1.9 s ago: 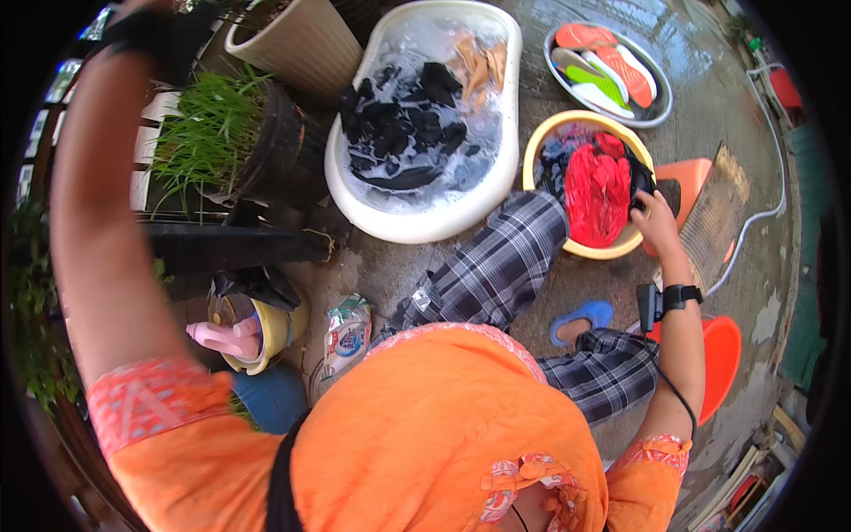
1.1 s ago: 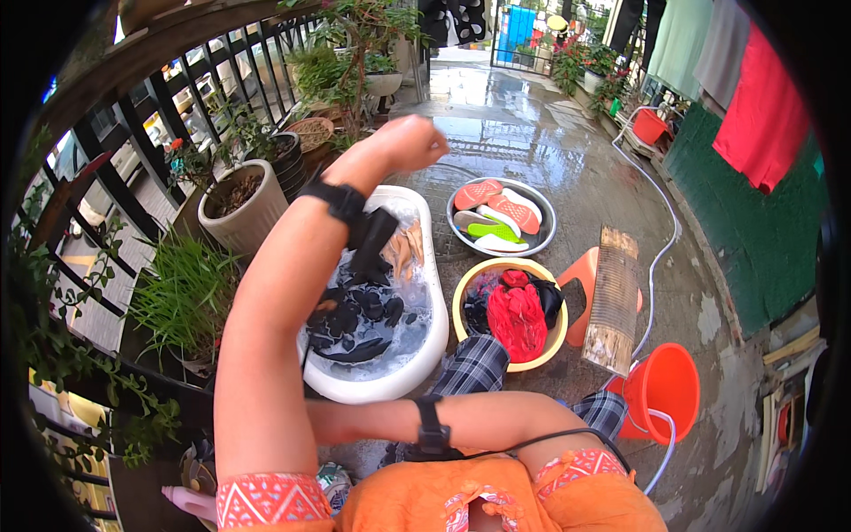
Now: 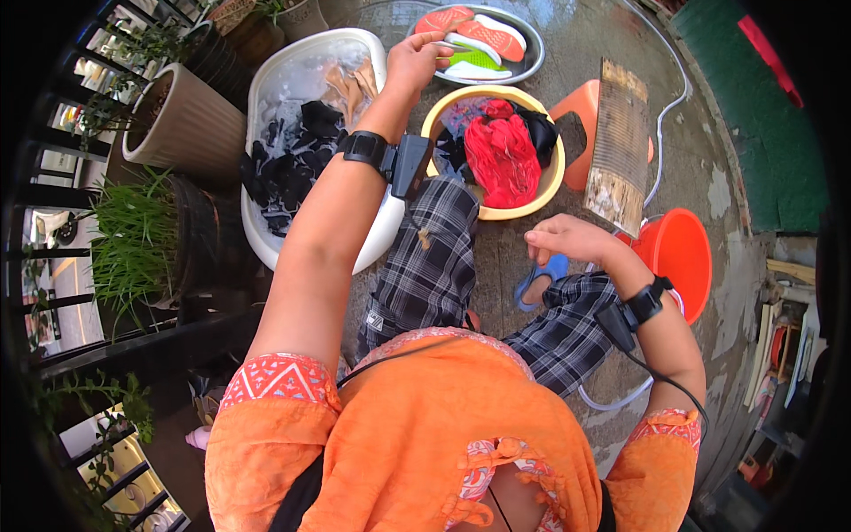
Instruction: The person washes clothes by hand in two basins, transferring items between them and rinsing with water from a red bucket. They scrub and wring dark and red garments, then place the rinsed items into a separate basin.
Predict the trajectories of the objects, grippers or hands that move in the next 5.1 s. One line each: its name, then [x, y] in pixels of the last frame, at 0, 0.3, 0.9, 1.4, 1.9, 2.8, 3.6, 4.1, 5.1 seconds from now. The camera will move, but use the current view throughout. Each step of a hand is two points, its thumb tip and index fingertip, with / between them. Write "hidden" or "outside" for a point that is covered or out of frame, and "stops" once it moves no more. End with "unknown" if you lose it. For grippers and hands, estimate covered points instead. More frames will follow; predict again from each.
red garment: [503, 158] [503, 158] [496, 159] [504, 154] [504, 113] [500, 132] [499, 113] [520, 99] [520, 99]
black garment: [539, 133] [539, 133] [539, 133] [539, 133] [539, 133] [539, 133] [524, 144] [514, 142] [516, 158]
left hand: [438, 50]/[447, 42] [452, 98]/[457, 91] [482, 105]/[483, 106] [485, 130]/[487, 144] [489, 132]/[498, 138] [476, 108]/[471, 107] [489, 127]/[486, 132] [495, 125]/[506, 132] [496, 144]/[494, 145]
right hand: [532, 230]/[541, 253] [539, 180]/[539, 183] [489, 206]/[503, 168] [519, 161]/[512, 160] [495, 136]/[501, 127] [493, 194]/[497, 183] [514, 157]/[525, 152] [496, 148]/[507, 151] [528, 152]/[529, 156]

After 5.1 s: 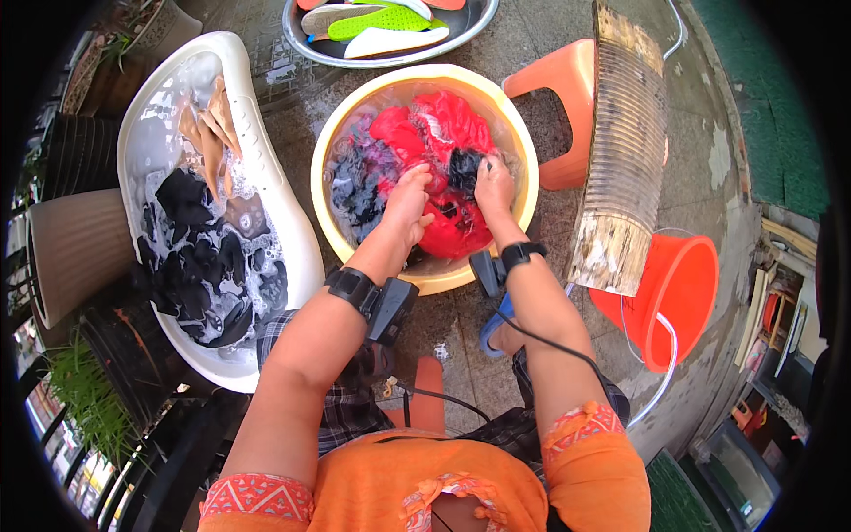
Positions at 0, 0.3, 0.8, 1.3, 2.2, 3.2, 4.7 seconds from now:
black garment: [464, 173] [425, 178] [442, 167] [437, 175] [423, 178] [421, 165] [469, 215]
left hand: [428, 171]/[428, 165] [403, 151]/[435, 160] [428, 180]/[422, 179] [414, 155]/[433, 168] [411, 175]/[398, 170] [405, 164]/[392, 169] [426, 157]/[485, 176]
right hand: [483, 160]/[484, 162] [400, 208]/[416, 202] [471, 163]/[481, 146] [433, 168]/[445, 156] [431, 202]/[435, 184] [446, 177]/[448, 149] [511, 172]/[497, 174]

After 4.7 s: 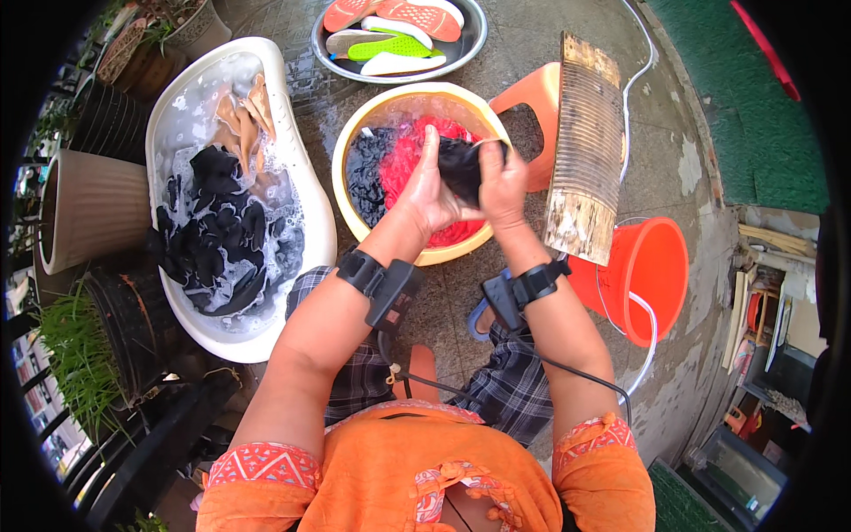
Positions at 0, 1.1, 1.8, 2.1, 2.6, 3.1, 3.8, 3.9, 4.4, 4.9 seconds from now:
black garment: [464, 170] [584, 176] hidden hidden hidden hidden hidden hidden hidden hidden
black garment: [367, 173] [367, 173] [367, 173] [368, 169] [435, 185] [419, 176] [435, 195] [432, 200] [420, 164] [422, 171]
left hand: [434, 133]/[474, 154] [492, 171]/[489, 153] [351, 102]/[358, 95] [323, 108]/[332, 98] [321, 99]/[333, 89] [315, 99]/[324, 90] [361, 110]/[369, 108] [373, 117]/[378, 115] [406, 141]/[416, 152] [401, 159]/[396, 156]
right hand: [492, 139]/[483, 144] [634, 188]/[618, 172] [450, 202]/[443, 188] [370, 211]/[362, 190] [485, 151]/[482, 153] [407, 180]/[407, 157] [434, 215]/[441, 202] [431, 218]/[438, 207] [403, 177]/[418, 183] [448, 172]/[460, 171]

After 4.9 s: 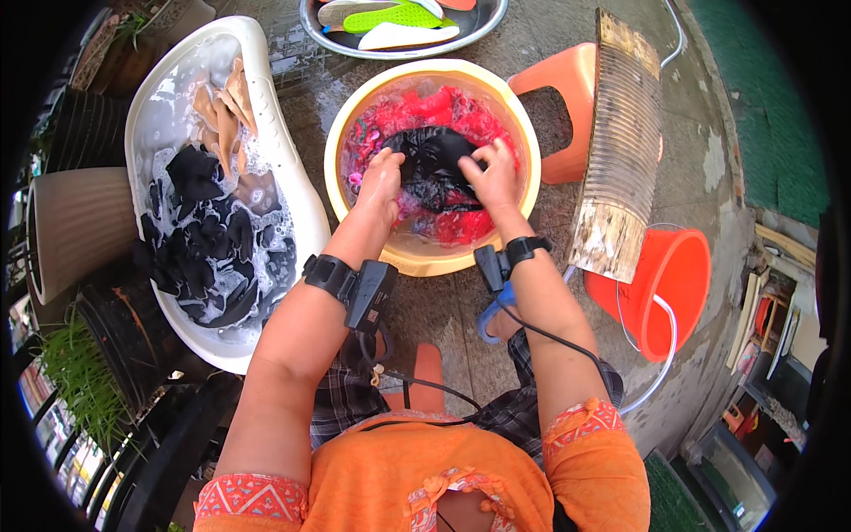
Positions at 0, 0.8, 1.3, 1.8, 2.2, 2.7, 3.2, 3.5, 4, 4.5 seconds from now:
black garment: [431, 165] [402, 155] [423, 165] [440, 163] [465, 166] [478, 146] [465, 163] [464, 148] [452, 159] [480, 153]
left hand: [405, 154]/[399, 147] [391, 140]/[413, 141] [394, 144]/[390, 134] [409, 122]/[399, 135] [415, 97]/[443, 103] [422, 103]/[473, 118] [439, 113]/[473, 117] [454, 132]/[452, 119] [420, 122]/[434, 125] [484, 169]/[480, 146]
right hand: [461, 166]/[475, 164] [388, 179]/[405, 166] [443, 181]/[448, 159] [469, 167]/[471, 154] [504, 170]/[502, 149] [531, 123]/[505, 108] [490, 135]/[479, 120] [501, 128]/[488, 122] [510, 183]/[478, 132] [486, 139]/[461, 138]

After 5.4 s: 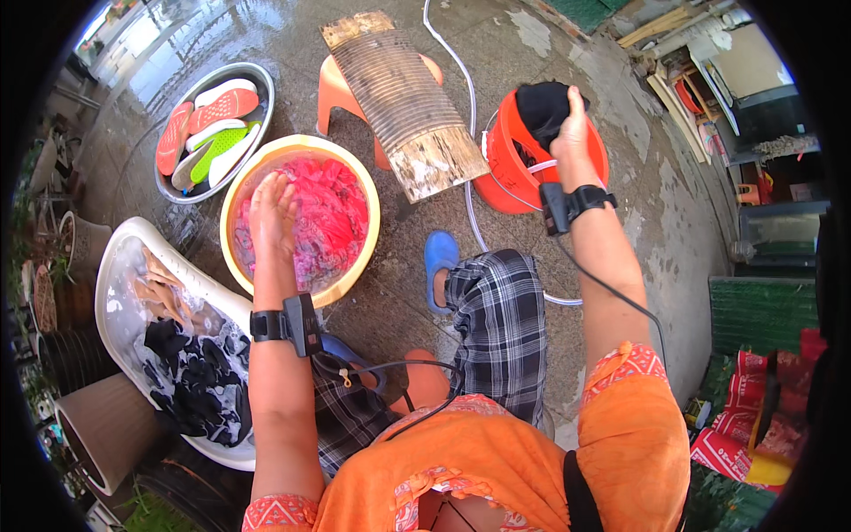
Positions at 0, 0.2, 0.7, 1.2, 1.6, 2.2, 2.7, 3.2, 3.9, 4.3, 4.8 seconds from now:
black garment: [543, 110] [526, 147] hidden hidden hidden hidden hidden hidden hidden hidden hidden
pink floral garment: [303, 255] [303, 255] [303, 255] [311, 245] [271, 109] [318, 205] [307, 220] [313, 224] [296, 238] [288, 236] [297, 219]
left hand: [269, 178]/[274, 173] [244, 187]/[251, 176] [187, 227]/[190, 216] [178, 231]/[182, 220] [182, 229]/[186, 216] [222, 210]/[228, 203] [266, 224]/[288, 219] [271, 216]/[279, 215] [251, 236]/[260, 232] [252, 227]/[260, 222] [251, 231]/[252, 224]
right hand: [570, 87]/[556, 85] [518, 87]/[521, 82] [294, 264]/[282, 250] [288, 228]/[302, 232] [227, 38]/[225, 48] [339, 231]/[334, 207] [288, 209]/[281, 207] [293, 192]/[302, 193] [301, 225]/[303, 207] [256, 227]/[262, 220] [327, 213]/[318, 203]

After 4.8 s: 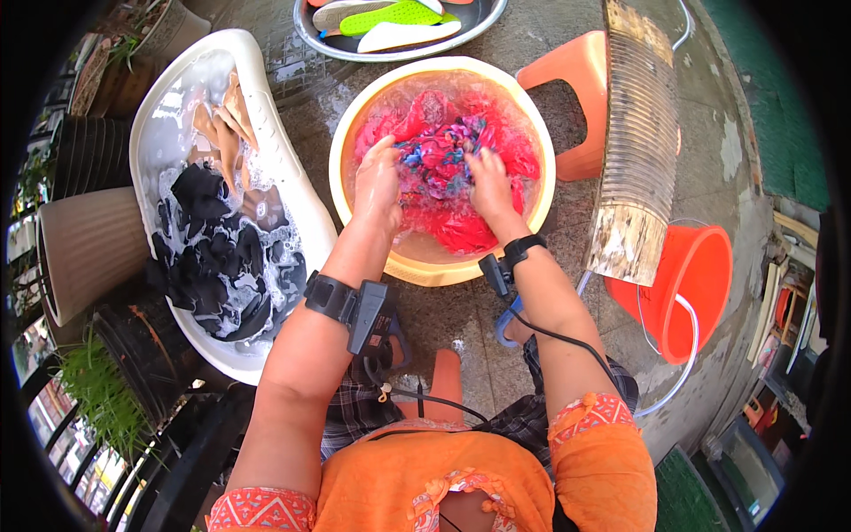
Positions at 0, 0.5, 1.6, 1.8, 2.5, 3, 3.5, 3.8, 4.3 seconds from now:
pink floral garment: [436, 153] [487, 115] [458, 161] [500, 164] [465, 128] [470, 127] [422, 128] [458, 146] [469, 183]
left hand: [392, 148]/[395, 137] [345, 110]/[350, 91] [376, 111]/[384, 94] [423, 137]/[406, 99] [408, 93]/[423, 71] [421, 98]/[448, 87] [363, 95]/[408, 74] [414, 108]/[443, 94] [490, 173]/[490, 137]
right hand: [475, 175]/[474, 157] [541, 83]/[519, 70] [467, 190]/[463, 182] [532, 147]/[515, 135] [531, 190]/[575, 139] [507, 145]/[527, 122] [459, 208]/[514, 130] [542, 173]/[536, 123] [482, 143]/[441, 152]

